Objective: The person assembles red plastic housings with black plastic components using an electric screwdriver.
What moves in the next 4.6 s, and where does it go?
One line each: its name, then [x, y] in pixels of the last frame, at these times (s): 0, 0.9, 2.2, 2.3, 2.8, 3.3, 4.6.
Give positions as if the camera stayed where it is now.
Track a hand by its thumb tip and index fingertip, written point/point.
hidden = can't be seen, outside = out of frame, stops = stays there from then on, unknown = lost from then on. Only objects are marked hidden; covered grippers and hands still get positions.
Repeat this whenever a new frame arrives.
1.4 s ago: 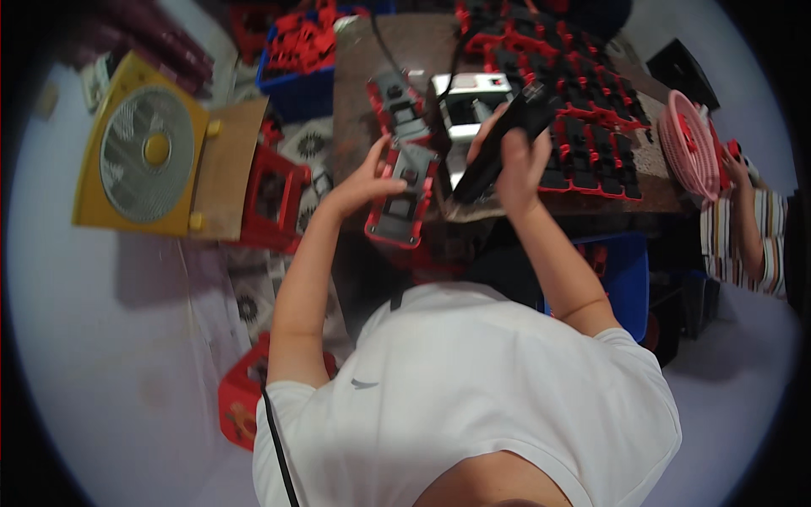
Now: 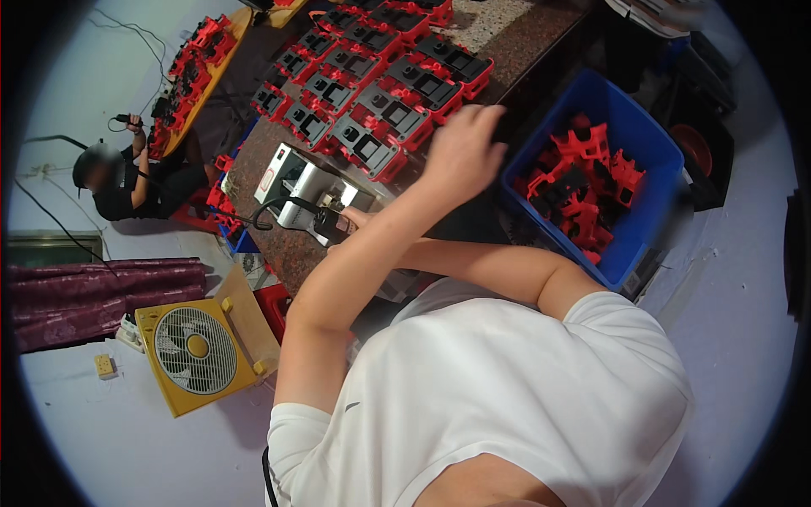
black electric screwdriver: [335, 226] [334, 197] [265, 191] [265, 195] [267, 193] [247, 235] [239, 244]
red housing with black plate: [365, 144] [219, 203] [303, 261] [308, 262] [310, 259] [313, 254] [312, 252]
red housing with black plate: [395, 114] [195, 159] [263, 221] stops
left hand: [503, 149]/[493, 105] [226, 212]/[195, 209] [286, 258]/[257, 261] [286, 259]/[260, 263] [295, 255]/[277, 255] [299, 251]/[286, 250] [297, 251]/[283, 248]
right hand: [342, 251]/[335, 229] [329, 222]/[331, 204] [260, 214]/[257, 179] [255, 215]/[254, 179] [252, 205]/[258, 175] [215, 215]/[229, 200] [216, 240]/[228, 219]

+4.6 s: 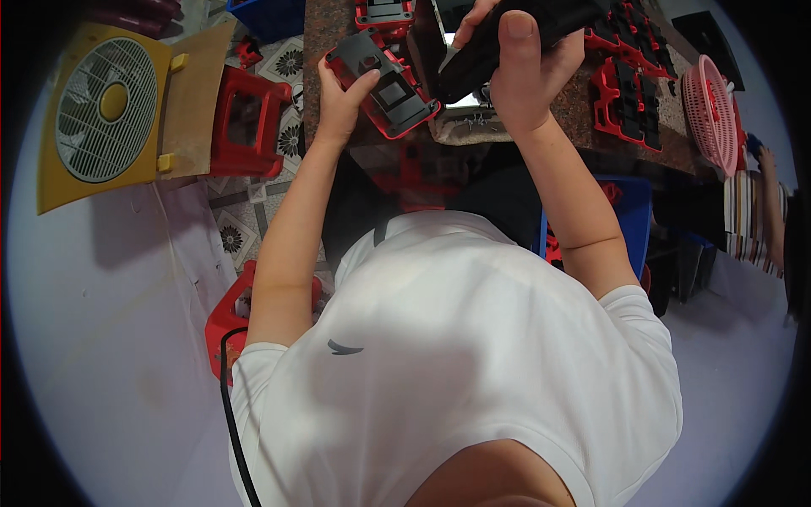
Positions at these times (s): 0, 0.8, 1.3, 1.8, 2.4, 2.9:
black electric screwdriver: [501, 41] [484, 28] [578, 50] [514, 54] [418, 45] [557, 34]
right hand: [520, 3]/outside [466, 31]/outside [575, 42]/[575, 2] [549, 1]/outside [375, 77]/[379, 9] [497, 24]/outside

